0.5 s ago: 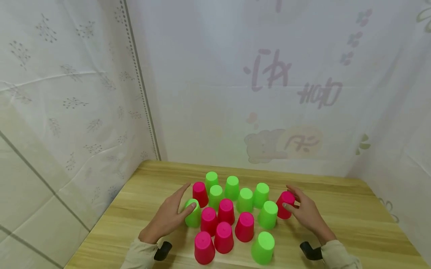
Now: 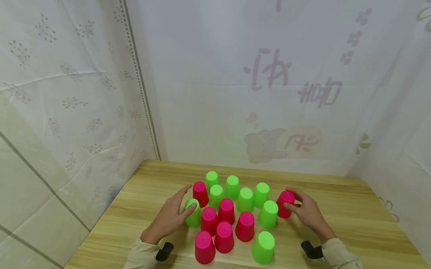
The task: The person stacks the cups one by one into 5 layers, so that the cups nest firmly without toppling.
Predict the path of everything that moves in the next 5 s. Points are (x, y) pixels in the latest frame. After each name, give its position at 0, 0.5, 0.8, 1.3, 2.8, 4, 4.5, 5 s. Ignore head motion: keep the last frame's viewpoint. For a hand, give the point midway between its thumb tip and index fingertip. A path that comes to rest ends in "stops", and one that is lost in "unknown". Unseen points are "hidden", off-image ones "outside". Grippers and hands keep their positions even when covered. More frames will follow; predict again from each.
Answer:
pink plastic cup: (286, 204) (281, 192) (277, 183) (270, 174) stops
right hand: (281, 197) (278, 186) (274, 176) (266, 168) (265, 166) (280, 163) (280, 175) (276, 185)

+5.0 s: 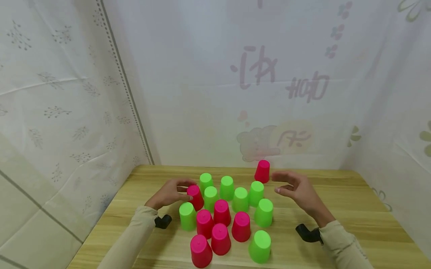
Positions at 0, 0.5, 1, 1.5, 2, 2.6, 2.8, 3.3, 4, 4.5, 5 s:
pink plastic cup: (195, 197) (193, 192) (190, 186) (197, 176) (216, 167) (237, 164) (241, 165) (243, 169) (246, 174) (248, 173) (249, 170)
left hand: (189, 193) (185, 187) (182, 180) (190, 169) (208, 160) (232, 157) (238, 159) (240, 164) (243, 170) (244, 170) (243, 167)
right hand: (270, 183) (269, 189) (268, 194) (267, 198) (266, 201) (264, 203) (263, 203) (262, 204) (261, 206) stops

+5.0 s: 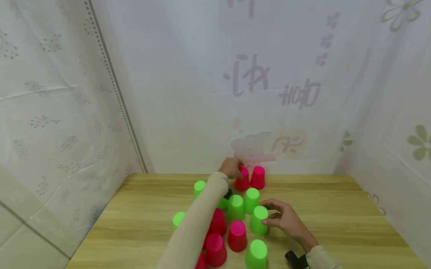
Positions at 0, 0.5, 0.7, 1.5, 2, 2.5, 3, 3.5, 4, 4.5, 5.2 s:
pink plastic cup: (242, 179) (235, 190) stops
green plastic cup: (259, 220) (259, 220) (259, 220) (257, 220) (257, 214) (253, 202) (242, 183) (233, 173) (227, 173) (225, 176) (224, 180)
green plastic cup: (178, 220) (178, 220) (178, 220) (178, 220) (178, 220) (178, 220) (178, 220) (178, 220) (178, 220) (178, 220) (178, 233)
left hand: (238, 173) (227, 168) (222, 167) (195, 184) (180, 204) (175, 214) (174, 219) (174, 223) stops
right hand: (255, 214) (255, 214) (255, 214) (253, 213) (255, 207) (252, 195) (238, 176) (227, 166) (222, 167) (219, 171) (219, 177)

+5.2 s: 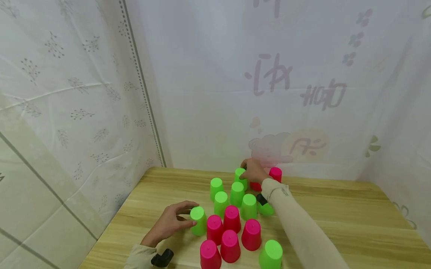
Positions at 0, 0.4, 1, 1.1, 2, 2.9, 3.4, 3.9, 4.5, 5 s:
green plastic cup: (199, 221) (199, 221) (196, 210) (196, 205) (213, 166) (227, 172) (228, 178) stops
left hand: (193, 215) (193, 216) (189, 205) (188, 200) (206, 160) (222, 166) (223, 173) (223, 173) (217, 172) (211, 180)
right hand: (236, 175) (237, 175) (240, 167) (242, 166) (264, 190) (280, 208) (280, 212) stops

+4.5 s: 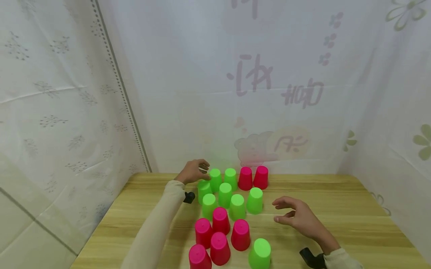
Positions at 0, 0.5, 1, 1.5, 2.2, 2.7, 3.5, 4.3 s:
green plastic cup: (205, 190) (205, 190) (205, 190) (204, 190) (199, 186) (199, 182) (201, 180) (200, 178)
left hand: (204, 174) (198, 182) (200, 187) (199, 188) (193, 181) (194, 176) (195, 174) (187, 174)
right hand: (267, 212) (265, 213) (265, 215) (262, 210) (254, 194) (250, 193) (249, 195) (248, 191)

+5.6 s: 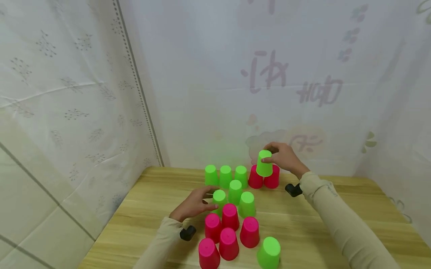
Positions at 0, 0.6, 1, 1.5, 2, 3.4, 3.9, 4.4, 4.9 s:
green plastic cup: (220, 201) (220, 201) (219, 201) (218, 202) (215, 191) (243, 158) (247, 161) stops
left hand: (214, 199) (215, 199) (216, 199) (215, 198) (211, 186) (239, 153) (244, 154) (245, 154) (237, 154)
right hand: (257, 156) (258, 153) (260, 153) (262, 152) (272, 152) (265, 229) (262, 241) (262, 247) (264, 248)

